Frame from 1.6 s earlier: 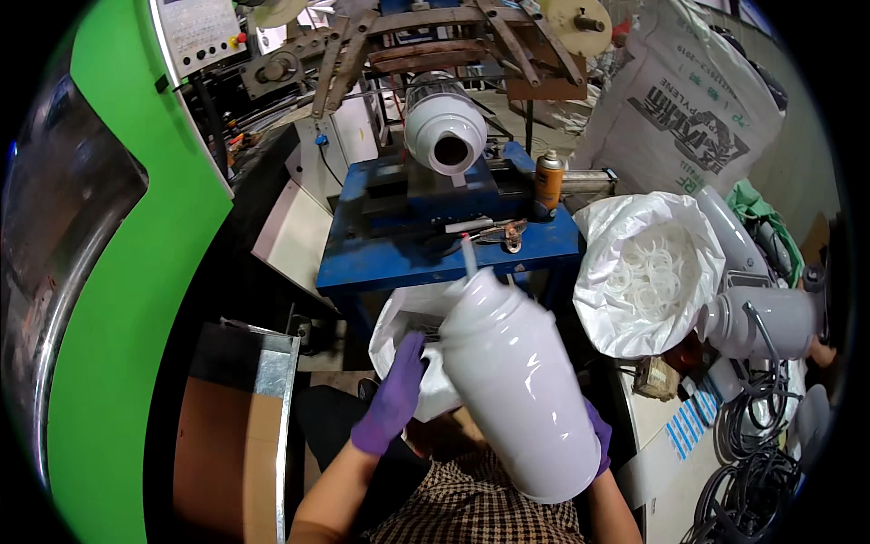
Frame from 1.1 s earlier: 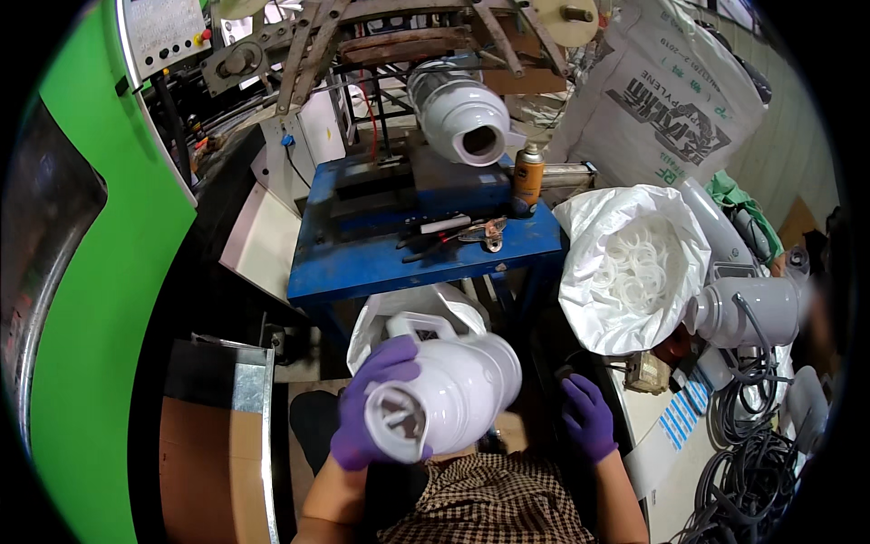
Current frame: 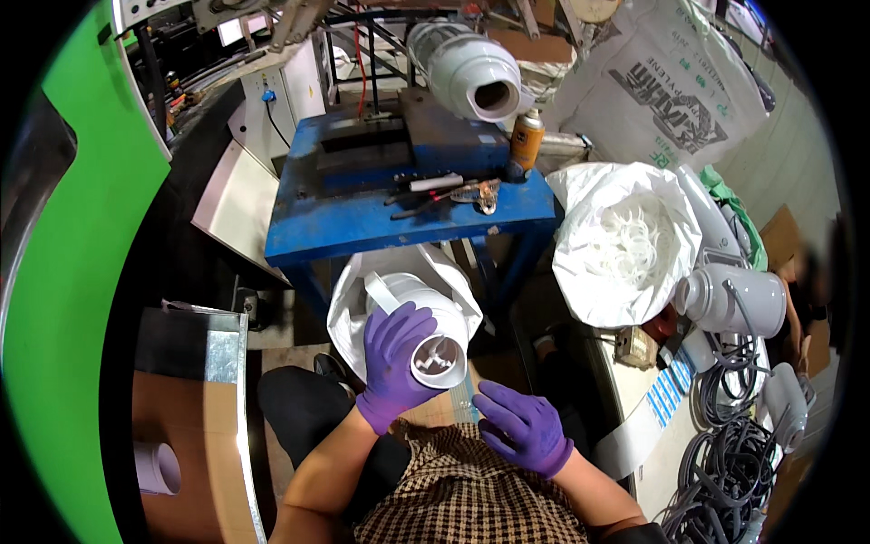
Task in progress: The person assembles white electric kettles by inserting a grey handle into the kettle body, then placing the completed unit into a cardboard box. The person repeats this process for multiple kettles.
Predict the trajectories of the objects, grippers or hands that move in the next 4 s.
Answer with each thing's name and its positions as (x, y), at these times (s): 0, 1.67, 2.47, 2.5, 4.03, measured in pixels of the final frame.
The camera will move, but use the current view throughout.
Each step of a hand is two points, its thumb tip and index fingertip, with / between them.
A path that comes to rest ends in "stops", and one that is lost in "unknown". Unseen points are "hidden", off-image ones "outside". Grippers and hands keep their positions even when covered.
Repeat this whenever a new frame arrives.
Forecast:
white kettle body: (421, 326) (431, 322) (427, 330) (429, 331) (560, 333)
left hand: (453, 363)/(438, 324) (452, 349)/(433, 305) (449, 355)/(430, 312) (451, 355)/(432, 313) (486, 444)/(516, 448)
right hand: (483, 426)/(474, 392) (637, 281)/(636, 263) (587, 273)/(588, 273) (580, 283)/(581, 284) (648, 404)/(657, 394)

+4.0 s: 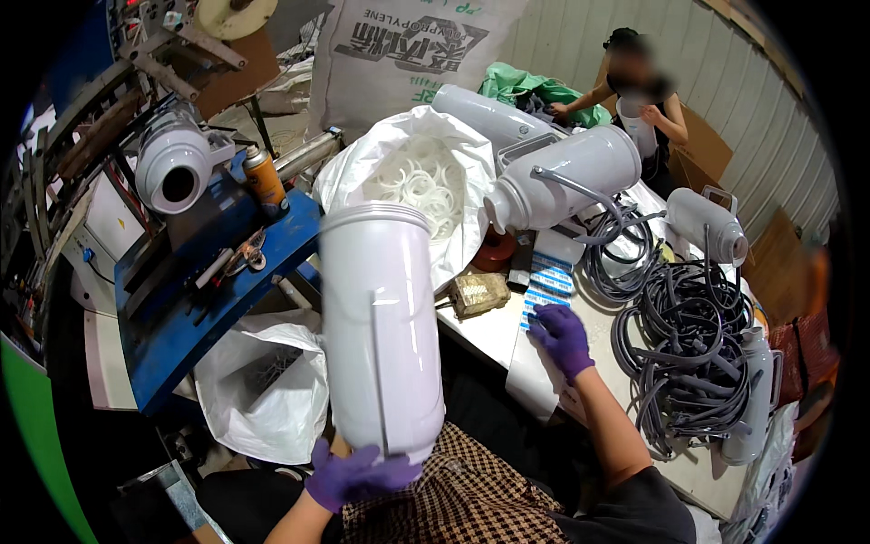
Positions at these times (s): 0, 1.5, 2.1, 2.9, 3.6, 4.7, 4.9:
white kettle body: (381, 333) (381, 326) (379, 327) (308, 342) (116, 371) (164, 162) (164, 162)
white kettle body: (174, 160) (174, 160) (174, 160) (174, 160) (299, 299) (401, 458) (391, 462)
small blue and white sticker: hidden (523, 321) (393, 251) (336, 246) hidden hidden hidden
left hand: (385, 467)/(407, 459) (393, 441)/(412, 437) (389, 437)/(419, 433) (332, 451)/(259, 411) (161, 475)/(121, 447) (360, 397)/(380, 301) (378, 492)/(395, 455)
right hand: (534, 329)/(537, 314) (526, 322)/(530, 318) (395, 243)/(405, 250) (355, 205)/(353, 197) (393, 372)/(410, 328) (440, 478)/(421, 443) (428, 386)/(416, 373)

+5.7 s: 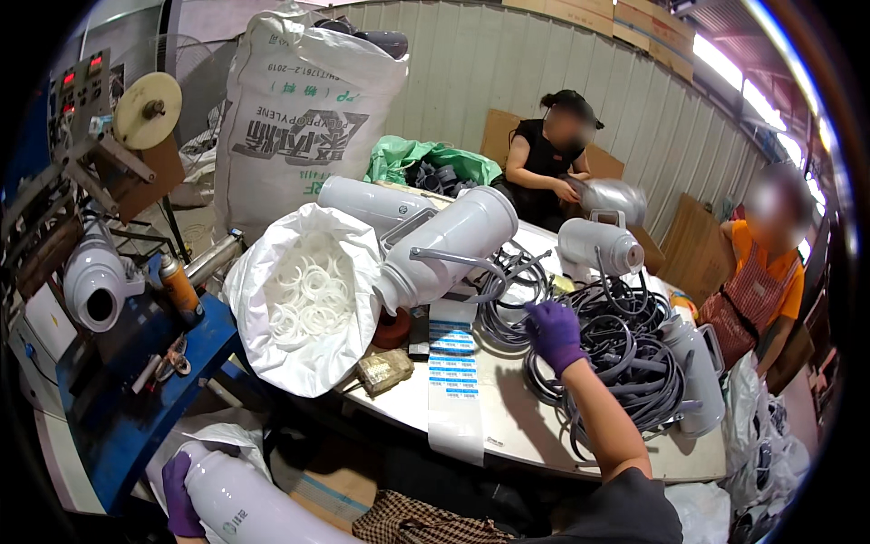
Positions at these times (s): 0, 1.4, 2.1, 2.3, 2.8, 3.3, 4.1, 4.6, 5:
white kettle body: (252, 506) (258, 525) (215, 543) (234, 540) (243, 530) outside outside (223, 543) (248, 531)
curved grey handle: hidden (166, 343) (138, 378) (148, 379) (172, 363) (162, 396) (174, 384) (165, 390) (181, 369)
left hand: (187, 460)/(198, 453) (195, 460)/(203, 442) (192, 462)/(200, 435) (189, 454)/(188, 425) (183, 442)/(189, 426) (182, 464)/(188, 454) (180, 459)/(181, 441) (162, 455)/(197, 436) (190, 444)/(215, 435)
right hand: (529, 326)/(525, 312) (250, 384)/(232, 396) (208, 418)/(227, 436) (213, 400)/(228, 427) (233, 395)/(219, 400) (245, 388)/(227, 415) (241, 389)/(229, 413) (218, 425)/(212, 433) (228, 394)/(231, 411)

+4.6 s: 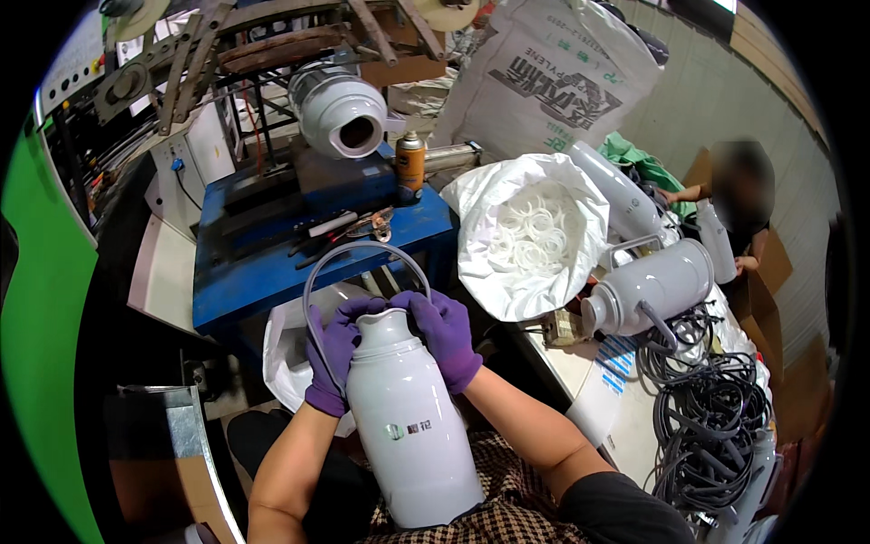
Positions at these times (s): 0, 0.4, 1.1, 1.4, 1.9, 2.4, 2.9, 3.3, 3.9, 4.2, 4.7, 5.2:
white kettle body: (411, 422) (444, 417) (709, 382) (771, 257) (764, 269) (752, 289) (728, 322) stops
white kettle body: (194, 534) (194, 534) (194, 534) (194, 534) (194, 534) (194, 534) (162, 498) (229, 438) (372, 404) (335, 374) (323, 364) (346, 366)
curved grey handle: (364, 245) (396, 234) (512, 175) (749, 355) hidden hidden hidden hidden hidden hidden hidden hidden
left hand: (313, 304)/(369, 302) (354, 306)/(386, 309) (357, 333)/(351, 309) (318, 331)/(332, 325) (205, 410)/(200, 396) outside (172, 526)/(182, 500) (335, 488)/(291, 455) (325, 448)/(298, 342) (381, 402)/(354, 354) (398, 400)/(386, 366) (408, 394)/(403, 365)
right hand: (412, 300)/(395, 306) (444, 277)/(431, 295) (554, 302)/(534, 275) (749, 332)/(746, 313) unknown

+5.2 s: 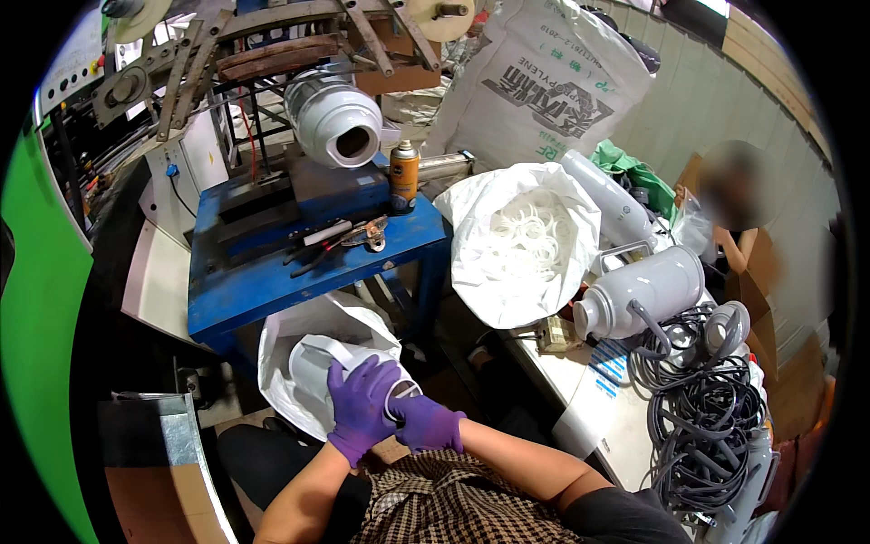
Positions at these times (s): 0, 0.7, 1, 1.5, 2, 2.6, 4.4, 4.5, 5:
white kettle body: (343, 374) (333, 359) (345, 364) (347, 363) (358, 365) (341, 359) (471, 339) (467, 340) (454, 356)
white plastic ring: hidden hidden hidden (537, 256) (370, 380) hidden hidden hidden hidden
left hand: (403, 402)/(398, 373) (382, 386)/(354, 353) (373, 386)/(340, 348) (376, 379)/(345, 347) (391, 385)/(368, 350) (382, 393)/(374, 365) (440, 439)/(473, 443) (437, 438)/(471, 442) (405, 480)/(378, 414)
right hand: (393, 434)/(387, 419) (415, 417)/(393, 396) (524, 252)/(530, 237) (527, 257)/(535, 251) (384, 398)/(372, 384) (376, 409)/(367, 403) (495, 286)/(500, 289) (487, 288)/(500, 270) (509, 262)/(523, 241)

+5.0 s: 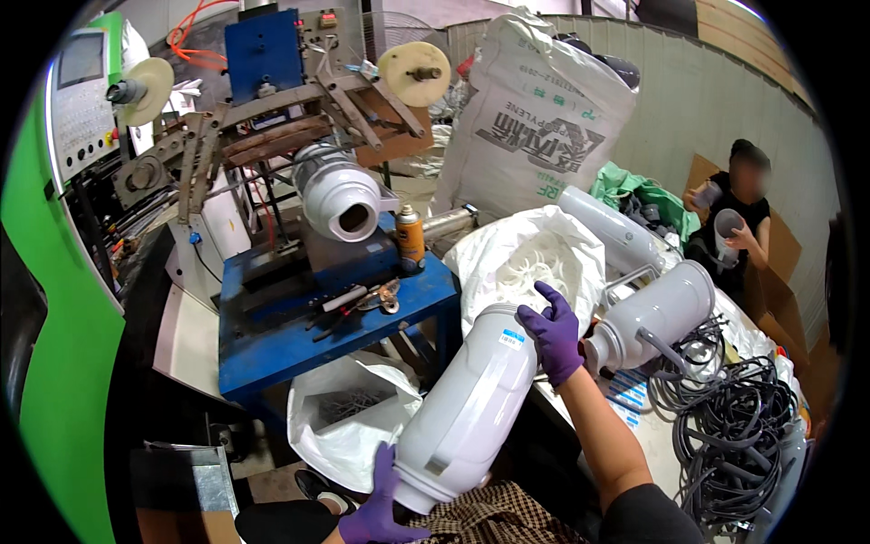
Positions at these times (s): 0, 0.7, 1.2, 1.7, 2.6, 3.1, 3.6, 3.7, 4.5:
white kettle body: (336, 193) (392, 270) (517, 460) (489, 488) (395, 463) (394, 464) (396, 464) (394, 464) (426, 473)
white kettle body: (465, 405) (250, 346) (342, 219) (329, 183) (251, 232) stops
white kettle with grey handle: (652, 317) (652, 317) (652, 317) (652, 317) (652, 317) (675, 302) (774, 290) (783, 295) (749, 325)
small blue and white sticker: (513, 337) (219, 279) hidden hidden hidden hidden hidden hidden hidden
left hand: (427, 521)/(397, 461) (256, 460)/(214, 426) (362, 307)/(381, 260) (373, 246)/(386, 209) (343, 378)/(359, 368) (337, 384)/(358, 381) (336, 387)/(356, 384) (338, 385)/(358, 383) (368, 387)/(380, 383)
right hand: (514, 311)/(528, 288) (448, 354)/(459, 322) (554, 479)/(566, 458) (513, 516)/(520, 493) (532, 368)/(536, 364) (666, 344)/(672, 311) (764, 340)/(782, 320) (763, 343)/(776, 321) (710, 377)/(706, 370)

